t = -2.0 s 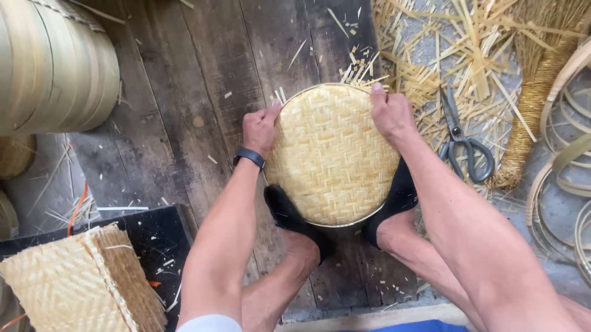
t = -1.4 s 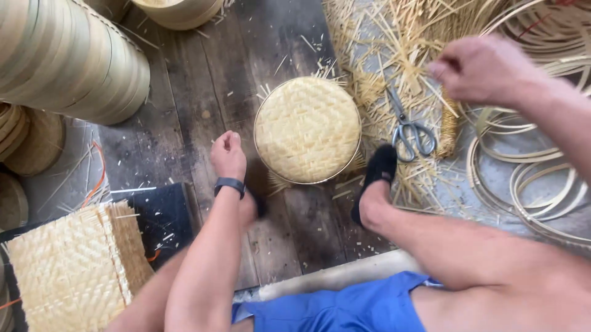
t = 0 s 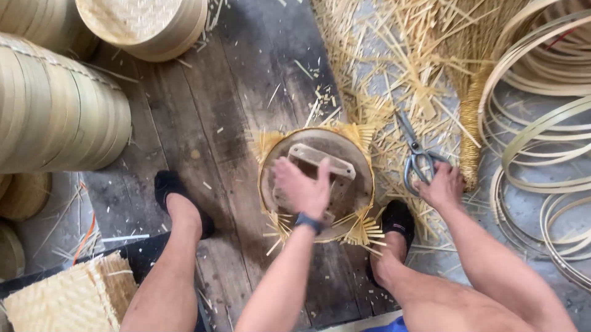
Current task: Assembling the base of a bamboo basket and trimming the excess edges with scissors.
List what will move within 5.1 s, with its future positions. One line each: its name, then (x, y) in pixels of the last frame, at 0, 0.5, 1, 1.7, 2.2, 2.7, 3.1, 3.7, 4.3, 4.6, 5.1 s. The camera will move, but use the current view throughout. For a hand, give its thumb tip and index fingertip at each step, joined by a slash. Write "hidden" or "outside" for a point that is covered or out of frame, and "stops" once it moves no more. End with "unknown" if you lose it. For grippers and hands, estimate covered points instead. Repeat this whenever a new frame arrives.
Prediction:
round woven bamboo basket base: (317, 183) (311, 187) (314, 185) (312, 187) (308, 187) stops
round wooden mold with handle frame: (319, 182) (311, 185) (313, 184) (313, 185) (309, 185) stops
metal scissors: (416, 152) (409, 182) (384, 160) (369, 155) (371, 152) (358, 147) (349, 144) (365, 150) (366, 150) (350, 144) (352, 144)
left hand: (325, 159)/(277, 157) (347, 190)/(321, 156) (348, 195)/(324, 156) (337, 213)/(338, 168) (320, 223)/(342, 184) (340, 200)/(312, 168) (337, 212)/(316, 173) (315, 231)/(322, 186) (322, 206)/(303, 170) (339, 190)/(305, 156) (333, 207)/(315, 162)
right hand: (416, 181)/(440, 164) (403, 195)/(422, 188) (402, 167)/(409, 165) (380, 160)/(393, 157) (386, 156)/(396, 159) (377, 154)/(385, 153) (360, 152)/(377, 144) (386, 159)/(395, 161) (384, 164)/(388, 160) (358, 156)/(381, 141) (360, 151)/(376, 140)

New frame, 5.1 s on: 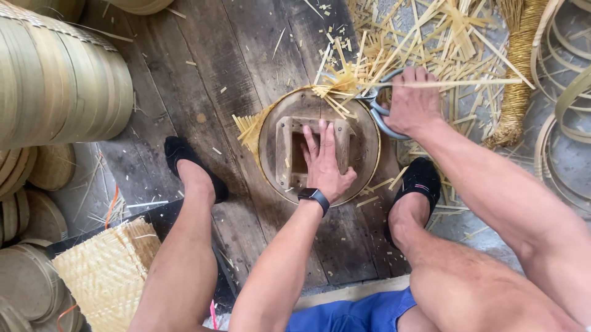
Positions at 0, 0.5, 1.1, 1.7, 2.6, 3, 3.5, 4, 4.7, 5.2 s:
round woven bamboo basket base: (319, 148) (320, 149) (315, 147) (314, 147) (317, 151) (315, 154) (325, 159) (323, 160) (322, 155) (324, 139)
round wooden mold with handle frame: (319, 148) (320, 149) (315, 146) (315, 146) (318, 151) (317, 152) (325, 161) (322, 162) (321, 154) (325, 136)
metal scissors: (371, 96) (373, 101) (364, 93) (388, 98) (369, 98) (445, 83) (450, 88) stops
left hand: (351, 171)/(328, 122) (342, 186)/(342, 137) (355, 148)/(309, 126) (344, 178)/(324, 130) (323, 196)/(335, 148) (322, 197)/(334, 159) (355, 105)/(350, 99) (343, 85)/(328, 103) (264, 148)/(259, 152) (283, 176)/(282, 176)
right hand: (383, 102)/(403, 86) (386, 103)/(405, 93) (388, 101)/(402, 91) (417, 99)/(424, 102) (374, 107)/(399, 85) (436, 86)/(452, 94) (379, 148)/(385, 145) (381, 151)/(385, 154) (377, 168)/(380, 163) (386, 150)/(390, 137)

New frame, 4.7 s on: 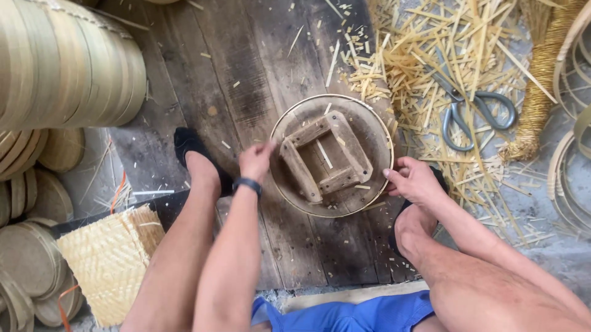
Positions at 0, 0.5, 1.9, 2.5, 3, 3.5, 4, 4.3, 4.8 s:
round woven bamboo basket base: (331, 156) (335, 140) (356, 101) (338, 67) outside outside hidden hidden hidden
round wooden mold with handle frame: (330, 155) (334, 138) (424, 156) (453, 178) (417, 154) (374, 132) (319, 121) stops
yellow square woven bamboo mat: (104, 266) (104, 266) (104, 266) (104, 266) (104, 266) (104, 266) (104, 266) (104, 266) (93, 279)
left hand: (275, 145)/(268, 148) (291, 173)/(289, 174) (356, 164)/(314, 120) (321, 124)/(326, 119) (282, 108)/(274, 84) (197, 208)/(171, 188) (188, 255)/(145, 262) (178, 257)/(134, 269) (146, 266)/(134, 271)
right hand: (386, 172)/(388, 168) (396, 155)/(400, 142) (499, 149)/(451, 118) (538, 173)/(498, 158) (493, 133)/(446, 116) (457, 127)/(415, 121) (385, 205)/(375, 196) (393, 177)/(388, 180) (402, 171)/(395, 175)

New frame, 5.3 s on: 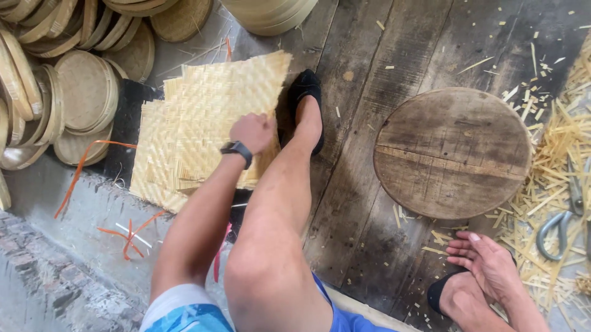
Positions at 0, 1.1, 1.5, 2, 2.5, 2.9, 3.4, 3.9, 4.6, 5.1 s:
yellow square woven bamboo mat: (231, 111) (217, 99) (476, 138) (455, 158) (460, 154) (511, 173) (455, 149) (460, 145) stops
pale square woven bamboo mat: (180, 134) (254, 121) stops
bamboo hoop: outside outside outside outside outside outside outside outside outside (571, 153)
left hand: (272, 120)/(265, 123) (226, 127)/(226, 112) (357, 187)/(417, 162) (381, 140)/(352, 117) (390, 149)/(380, 144) (461, 214)/(464, 208) (384, 146)/(377, 139) (506, 136)/(488, 117) outside/(585, 163) (396, 94)/(423, 100)
right hand: (474, 235)/(458, 235) (476, 231)/(459, 230) (559, 229)/(520, 220) (506, 203)/(514, 196) (446, 195)/(460, 165) (449, 196)/(463, 165) (494, 201)/(517, 176) outside outside outside

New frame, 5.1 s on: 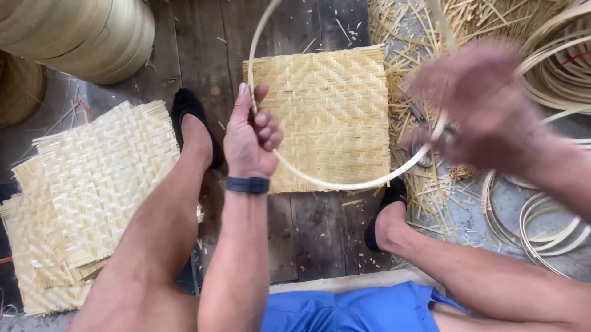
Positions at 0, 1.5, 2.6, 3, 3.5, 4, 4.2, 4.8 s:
bamboo hoop: (351, 83) (375, 229) (330, 106) (331, 105) (324, 107) (327, 108) stops
left hand: (234, 87)/(259, 84) (289, 153)/(311, 192) (237, 95)/(246, 116) (236, 101)/(249, 121) (259, 114)/(254, 111) (267, 117)/(263, 117) (268, 120)/(263, 120) (270, 123)/(265, 124)
right hand: (402, 128)/(415, 86) (315, 186)/(334, 176) (419, 82)/(417, 58) (421, 73)/(403, 78) (386, 103)/(389, 83) (387, 101)/(393, 96) (387, 99)/(394, 94) (386, 105)/(392, 100)

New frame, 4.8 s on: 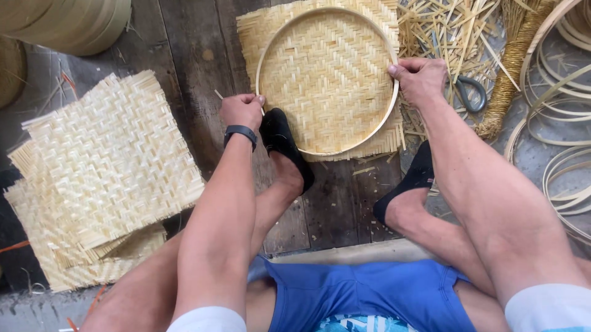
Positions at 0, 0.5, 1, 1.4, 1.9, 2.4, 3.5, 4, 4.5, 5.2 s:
round wooden mold with handle frame: hidden hidden hidden hidden hidden hidden hidden (340, 17) (337, 98) (343, 98)
yellow square woven bamboo mat: (323, 81) (323, 81) (323, 81) (319, 60) (322, 76) (321, 83) (315, 87) (346, 44) (339, 94) (345, 92)
bamboo hoop: (327, 81) (325, 79) (343, 66) (322, 68) (323, 81) (322, 86) (315, 89) (345, 48) (339, 96) (345, 94)
left hand: (261, 98)/(255, 99) (260, 94)/(257, 95) (309, 2)/(299, 13) (304, 7)/(307, 4) (307, 11)/(305, 31) (277, 25)/(269, 42) (236, 89)/(238, 102) (205, 55)/(250, 60) (302, 94)/(268, 85) (317, 115)/(308, 72)
right hand: (391, 68)/(398, 62) (389, 71)/(393, 65) (299, 140)/(300, 103) (315, 29)/(321, 2) outside/(343, 3) (362, 23)/(364, 57) (407, 68)/(405, 87) (481, 12)/(423, 28) (387, 71)/(400, 47) (354, 103)/(366, 56)

